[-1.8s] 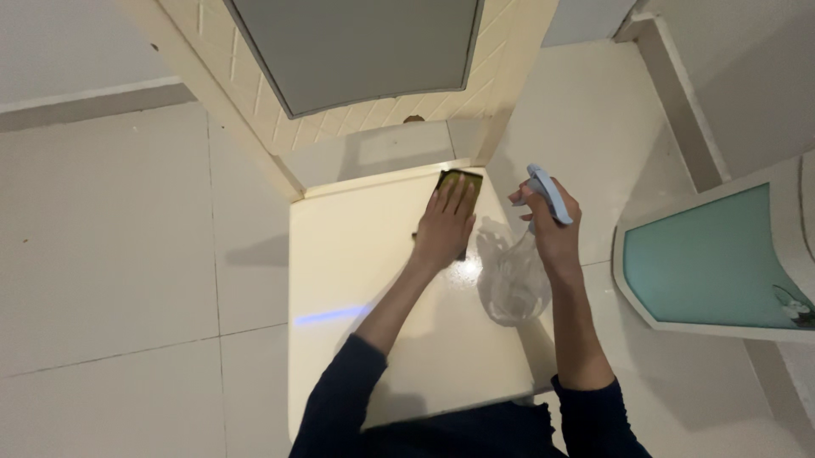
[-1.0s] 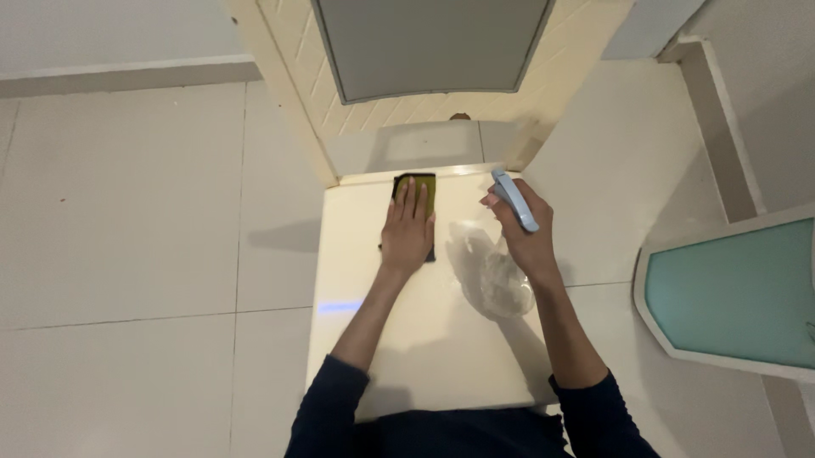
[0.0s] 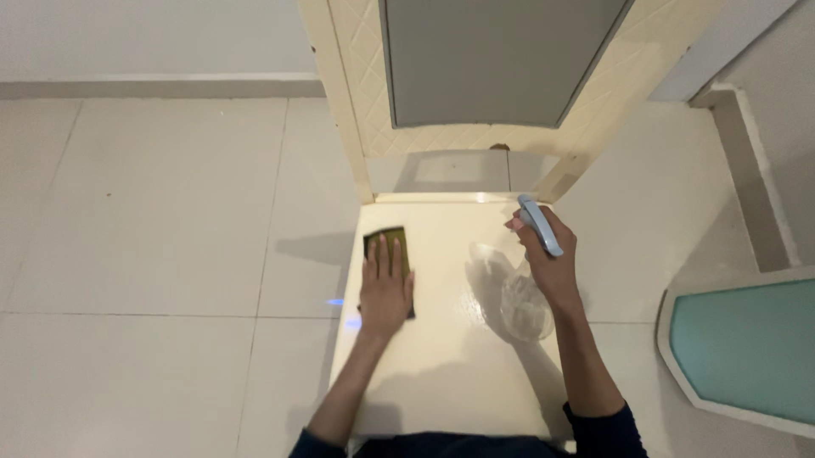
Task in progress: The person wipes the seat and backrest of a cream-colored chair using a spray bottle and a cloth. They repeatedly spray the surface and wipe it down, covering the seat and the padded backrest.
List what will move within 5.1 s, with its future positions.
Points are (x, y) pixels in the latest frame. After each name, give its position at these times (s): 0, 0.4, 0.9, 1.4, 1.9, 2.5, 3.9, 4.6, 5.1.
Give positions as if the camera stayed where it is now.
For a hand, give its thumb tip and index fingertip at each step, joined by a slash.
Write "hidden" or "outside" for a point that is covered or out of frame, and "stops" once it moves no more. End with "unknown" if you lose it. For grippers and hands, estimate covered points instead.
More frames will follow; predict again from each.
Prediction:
olive-green cloth with black edging: (386, 267) (389, 246) (398, 237) (420, 271) (428, 242) (417, 247) (442, 167) (471, 123) (439, 102)
clear spray bottle with light blue trigger: (531, 276) (532, 273) (531, 274) (534, 275) (530, 276) (530, 278) (559, 260) (567, 238) (579, 221)
left hand: (412, 274)/(395, 244) (413, 248)/(397, 217) (423, 240)/(408, 211) (449, 275)/(430, 241) (456, 245)/(438, 215) (434, 245)/(427, 219) (434, 168)/(414, 117) (500, 134)/(497, 87) (474, 106)/(462, 57)
right hand: (518, 221)/(516, 216) (516, 215)/(514, 211) (519, 215)/(516, 211) (523, 215)/(521, 208) (520, 218)/(516, 211) (522, 221)/(516, 216) (558, 198)/(557, 189) (562, 175)/(565, 166) (583, 160)/(584, 152)

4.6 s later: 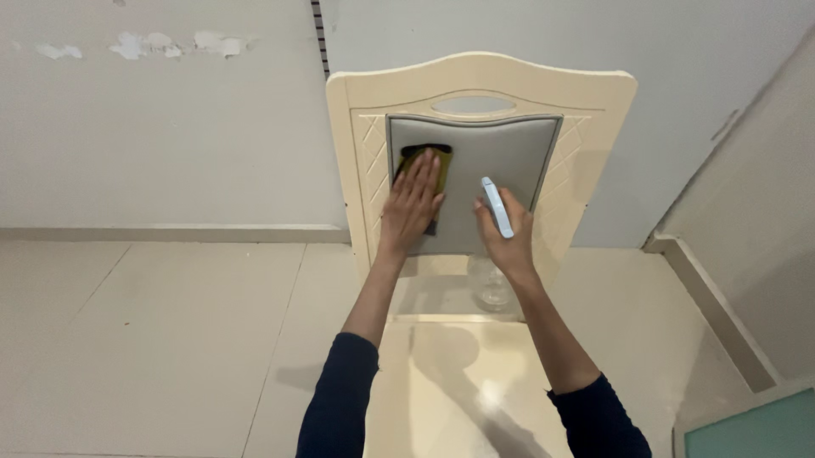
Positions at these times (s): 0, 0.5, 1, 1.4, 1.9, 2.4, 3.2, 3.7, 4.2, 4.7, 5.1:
olive-green cloth with black edging: (420, 186) (396, 170) (455, 161) (430, 171) (385, 181) (431, 161) (411, 163) (404, 148) (488, 141) (487, 190) (485, 150)
clear spray bottle with light blue trigger: (494, 252) (501, 240) (513, 244) (500, 249) (490, 257) (527, 250) (519, 251) (527, 245) (540, 246) (536, 252) (533, 252)
left hand: (443, 195)/(433, 159) (421, 174)/(408, 140) (480, 172)/(479, 133) (450, 182)/(453, 145) (409, 184)/(396, 151) (455, 167)/(445, 133) (436, 170)/(423, 131) (431, 153)/(417, 113) (503, 153)/(511, 111) (499, 202)/(517, 171) (502, 162)/(513, 123)
right hand: (479, 202)/(482, 199) (492, 193)/(493, 190) (509, 190)/(509, 189) (492, 193)/(491, 196) (474, 194)/(473, 205) (528, 189)/(524, 195) (516, 191)/(514, 198) (526, 185)/(525, 190) (543, 185)/(540, 186) (538, 192)/(535, 196) (532, 194)/(530, 194)

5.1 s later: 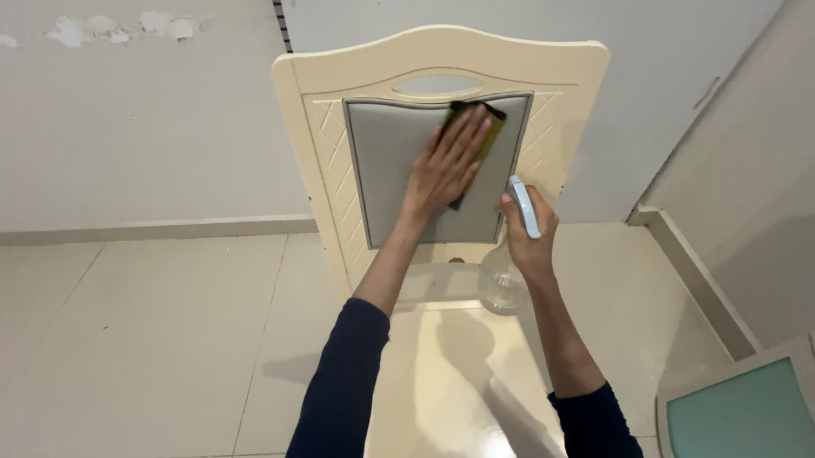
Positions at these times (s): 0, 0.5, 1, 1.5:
olive-green cloth with black edging: (461, 150) (427, 197) (405, 161) (393, 202)
left hand: (479, 163)/(487, 122) (442, 207)/(444, 174) (427, 165)/(415, 125) (415, 209)/(400, 176)
right hand: (507, 195)/(507, 195) (490, 202)/(489, 205) (486, 200)/(486, 199) (484, 199)/(482, 199)

